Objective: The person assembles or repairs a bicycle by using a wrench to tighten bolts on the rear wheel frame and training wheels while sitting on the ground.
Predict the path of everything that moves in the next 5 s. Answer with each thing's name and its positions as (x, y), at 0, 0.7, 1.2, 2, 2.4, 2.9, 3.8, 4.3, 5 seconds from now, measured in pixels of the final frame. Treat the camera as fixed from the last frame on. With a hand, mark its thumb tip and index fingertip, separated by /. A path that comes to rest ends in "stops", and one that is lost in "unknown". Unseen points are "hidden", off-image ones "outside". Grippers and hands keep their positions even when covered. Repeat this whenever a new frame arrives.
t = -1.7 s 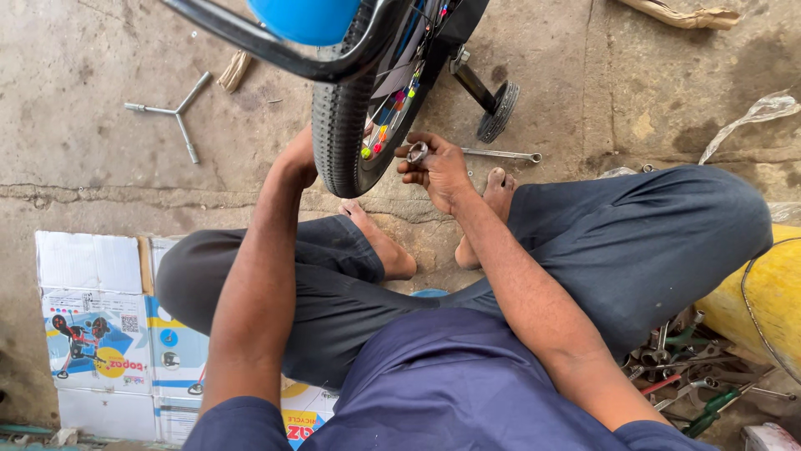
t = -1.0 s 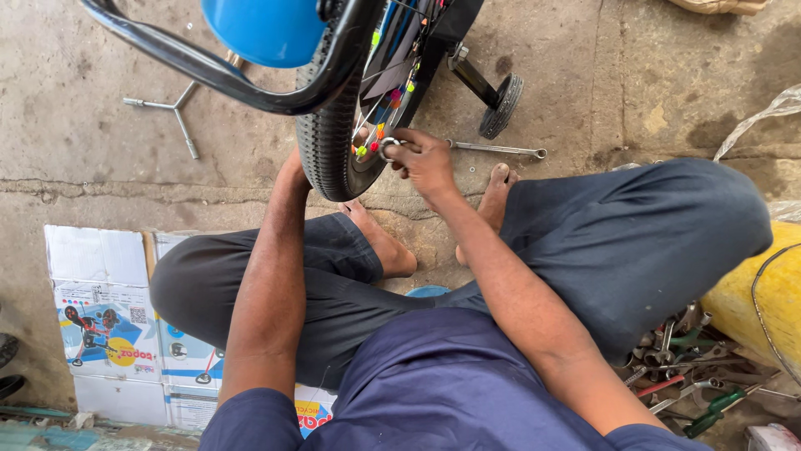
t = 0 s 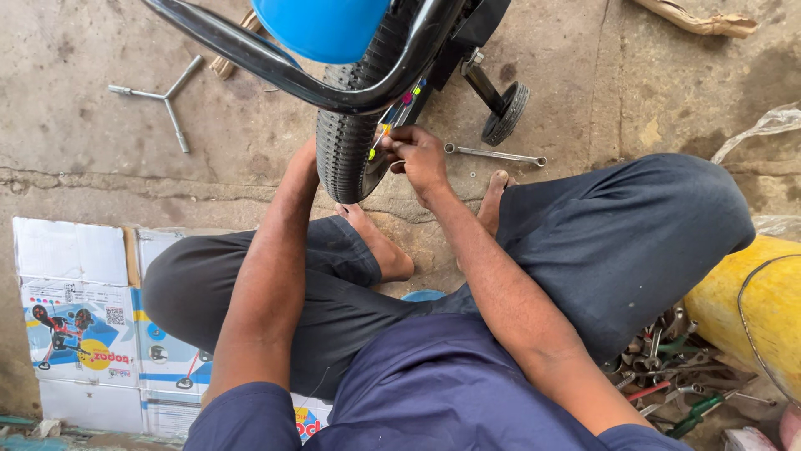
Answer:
small round metal spoke wrench: (396, 164) (388, 170) (386, 164) (383, 161) (384, 150) (383, 145) (386, 144) (364, 157) (361, 148)
blue and black child's bicycle with training wheels: (369, 69) (381, 72) (384, 69) (386, 62) (376, 53) (381, 62) (369, 65) (366, 61) (361, 64)
left hand: (373, 138)/(374, 135) (360, 152)/(361, 153) (356, 150)/(360, 155) (359, 129)/(364, 135) (365, 127)/(367, 126) (369, 134)/(368, 133) (356, 137)/(355, 131) (328, 99)/(338, 94) (351, 123)/(350, 120)
right hand: (396, 144)/(388, 134) (392, 171)/(393, 151) (394, 159)/(394, 154) (385, 145)/(392, 142) (390, 149)/(389, 139) (378, 133)/(384, 133) (393, 137)/(393, 132) (370, 137)/(366, 152) (371, 126)/(365, 131)

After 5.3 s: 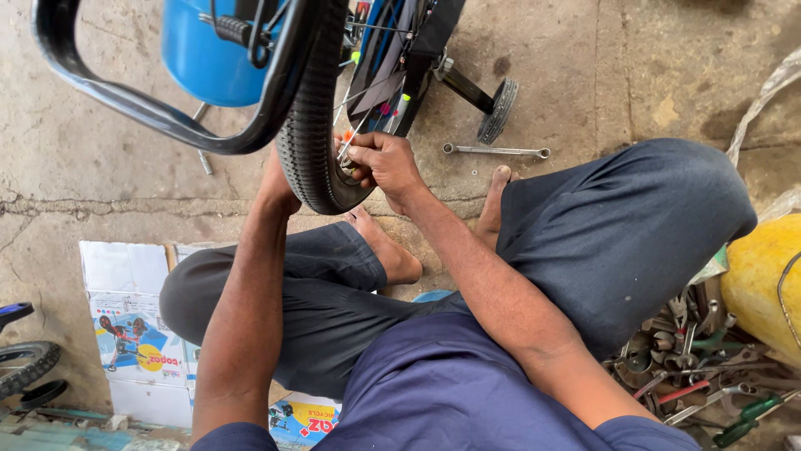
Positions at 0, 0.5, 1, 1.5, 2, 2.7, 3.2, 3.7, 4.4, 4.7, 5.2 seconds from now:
small round metal spoke wrench: (344, 158) (349, 158) (346, 160) (352, 162) (357, 170) (354, 171) outside outside outside stops
blue and black child's bicycle with training wheels: (338, 78) (341, 80) (343, 76) (339, 64) (340, 75) (352, 49) (346, 28) outside (310, 2) (319, 6) (320, 6)
left hand: (331, 139)/(333, 136) (333, 140)/(333, 131) (341, 141)/(349, 142) (337, 116)/(343, 116) (326, 143)/(335, 127) (336, 148)/(335, 138) (254, 142)/(245, 134) (320, 102)/(281, 92) (314, 140)/(250, 115) (385, 255)/(373, 247) (318, 218)/(312, 212)
right hand: (352, 147)/(348, 147) (354, 146)/(350, 144) (349, 151)/(350, 147) (366, 165)/(362, 158) (364, 179)/(362, 176) (350, 166)/(351, 166) outside outside outside outside outside

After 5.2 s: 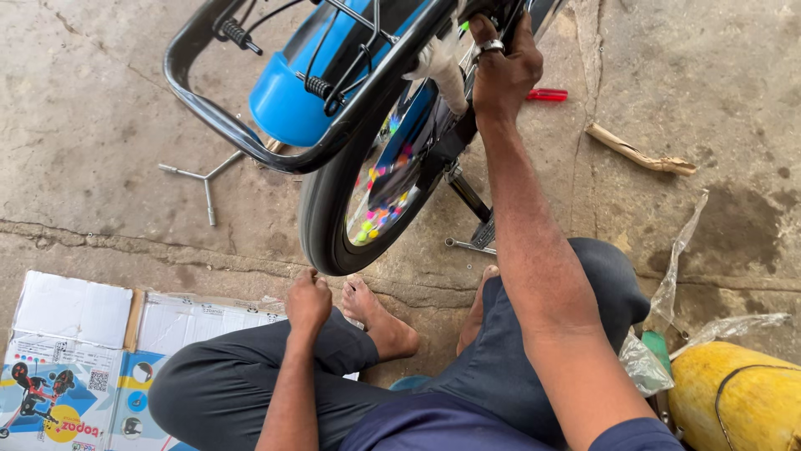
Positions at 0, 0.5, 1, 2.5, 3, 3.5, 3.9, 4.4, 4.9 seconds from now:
blue and black child's bicycle with training wheels: (373, 113) (368, 117) (371, 106) (358, 112) (359, 117) (357, 114) (359, 91) (359, 113) (355, 112)
left hand: (318, 278)/(313, 271) (329, 155)/(309, 137) (379, 309)/(358, 280) (346, 235)/(296, 213) (354, 177)/(302, 128) (342, 224)/(294, 190) (412, 77)/(398, 59) (345, 317)/(334, 305) (312, 289)/(295, 280)

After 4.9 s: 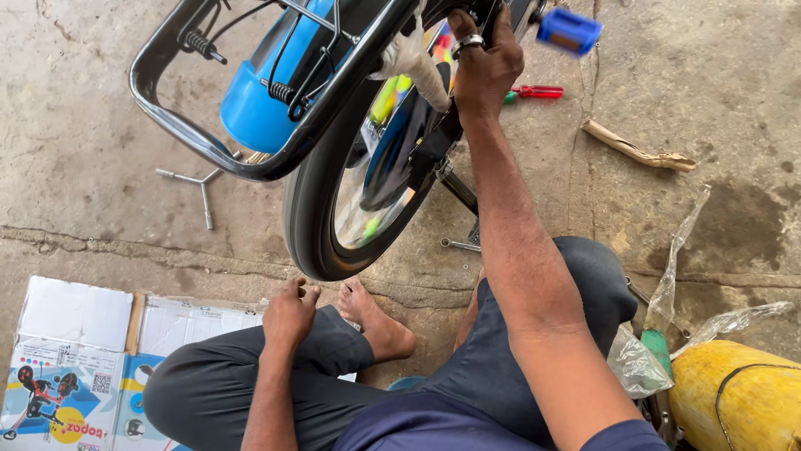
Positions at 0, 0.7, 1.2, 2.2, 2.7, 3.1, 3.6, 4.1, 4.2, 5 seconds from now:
small round metal spoke wrench: (469, 43) (464, 39) (467, 40) (477, 40) (441, 130) (418, 188) (394, 247) (398, 234) stops
blue and black child's bicycle with training wheels: (350, 113) (346, 118) (347, 119) (363, 122) (365, 153) (365, 162) (366, 174) (374, 179) stops
left hand: (317, 288)/(301, 280) (260, 247)/(259, 233) (301, 215)/(271, 182) (344, 260)/(306, 233) (333, 254)/(339, 251) (356, 210)/(363, 214) (375, 197)/(380, 200) (359, 226)/(368, 219) (361, 228)/(370, 220) (365, 218)/(371, 214)
right hand: (457, 14)/outside (454, 13)/outside (457, 13)/(469, 4) (478, 29)/(473, 12) unknown

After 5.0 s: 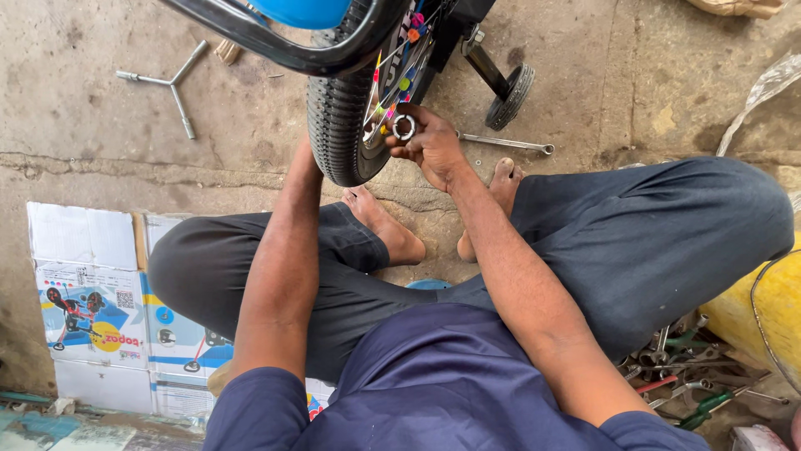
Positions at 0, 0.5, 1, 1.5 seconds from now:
blue and black child's bicycle with training wheels: (369, 63) (380, 60) stops
right hand: (406, 133)/(398, 108) (392, 124)/(392, 115) (388, 129)/(387, 121) (393, 127)/(393, 120)

